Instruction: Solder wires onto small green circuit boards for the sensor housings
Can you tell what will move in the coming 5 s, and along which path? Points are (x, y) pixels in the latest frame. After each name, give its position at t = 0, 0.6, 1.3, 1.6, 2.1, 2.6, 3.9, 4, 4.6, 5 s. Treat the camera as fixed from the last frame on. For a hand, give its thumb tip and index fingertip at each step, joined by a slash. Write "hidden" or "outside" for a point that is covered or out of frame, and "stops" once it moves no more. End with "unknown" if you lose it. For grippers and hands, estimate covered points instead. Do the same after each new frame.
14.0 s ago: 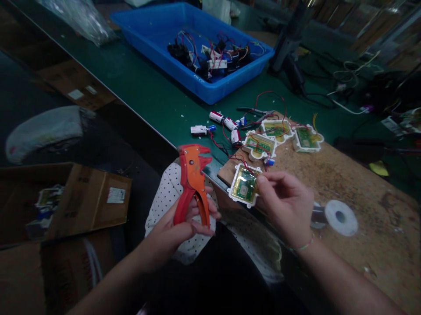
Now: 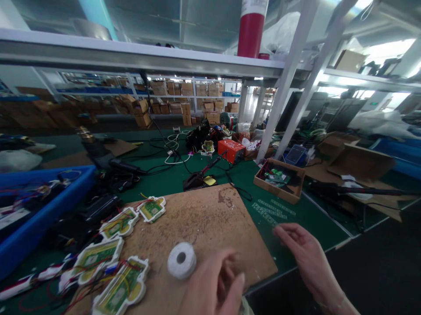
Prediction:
green circuit board strip: (264, 214) (254, 240) (246, 244) (241, 244) (234, 252) (232, 251) (229, 254) (228, 256) (225, 245) (224, 244)
right hand: (278, 228)/(276, 228) (290, 263)/(275, 258) (282, 265)/(267, 259) (278, 263)/(264, 259) (268, 264)/(257, 261) (267, 266)/(254, 262) (247, 263)/(248, 272) (245, 264)/(248, 283) (243, 251)/(241, 269) (239, 240)/(238, 257)

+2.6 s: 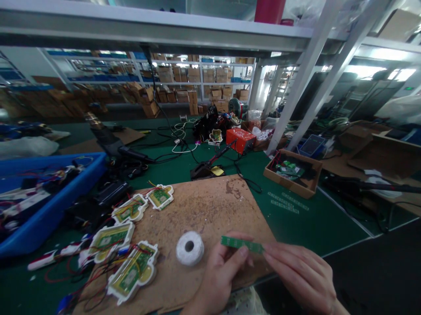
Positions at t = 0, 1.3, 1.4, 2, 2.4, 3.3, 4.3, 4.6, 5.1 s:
green circuit board strip: (241, 244) (239, 247) (238, 248) (234, 237) (233, 236) (234, 242) (237, 242) (243, 246) (240, 241)
left hand: (244, 247)/(248, 241) (251, 246)/(249, 260) (249, 246)/(248, 263) (240, 233)/(242, 254) (243, 234)/(240, 245) (249, 240)/(244, 258) (241, 233)/(244, 258) (239, 236)/(242, 259) (233, 234)/(236, 257)
right hand: (281, 263)/(266, 257) (258, 257)/(258, 266) (256, 258)/(258, 277) (254, 245)/(250, 263) (250, 233)/(247, 250) (250, 238)/(247, 257) (253, 229)/(242, 249) (247, 234)/(245, 254) (249, 232)/(242, 243)

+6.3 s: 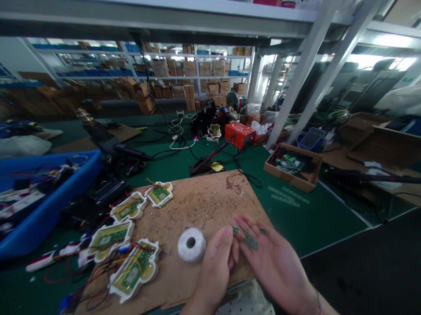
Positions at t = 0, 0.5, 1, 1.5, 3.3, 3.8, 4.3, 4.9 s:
green circuit board strip: (249, 239) (253, 239) (262, 232) (279, 219) stops
green circuit board strip: (281, 193) (281, 193) (281, 193) (281, 193) (281, 193) (289, 197) (287, 196) (291, 200)
left hand: (229, 227)/(238, 246) (235, 227)/(245, 237) (242, 230)/(242, 221) (241, 231)/(241, 232) unknown
right hand: (257, 224)/(246, 216) (262, 224)/(246, 213) (275, 215)/(264, 209) (297, 206)/(277, 204) (300, 209)/(293, 198) (306, 208)/(304, 198) (299, 209)/(301, 192) (297, 211)/(287, 200)

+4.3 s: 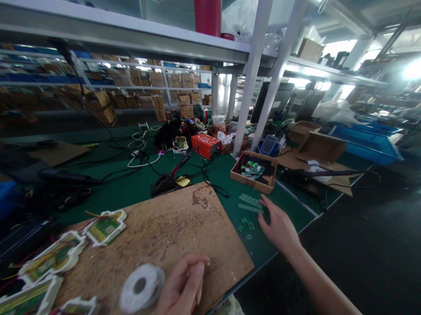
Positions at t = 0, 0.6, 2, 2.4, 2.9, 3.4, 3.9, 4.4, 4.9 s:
green circuit board strip: (250, 208) (250, 208) (250, 214) (252, 213) (254, 215) (239, 230) (234, 224) (229, 224) (238, 228)
left hand: (201, 261)/(204, 266) (201, 262)/(205, 266) (201, 264)/(206, 266) (201, 267)/(207, 266) (236, 261)/(236, 267) (261, 228)/(251, 242) (248, 221)/(243, 240) (241, 216)/(241, 236) (250, 227)/(242, 240)
right hand: (261, 213)/(262, 195) (260, 215)/(251, 206) (262, 215)/(261, 213) (263, 219)/(265, 218) (264, 220)/(264, 219) (259, 239)/(256, 249) (250, 229)/(248, 244) (254, 225)/(247, 226) (254, 231)/(252, 245)

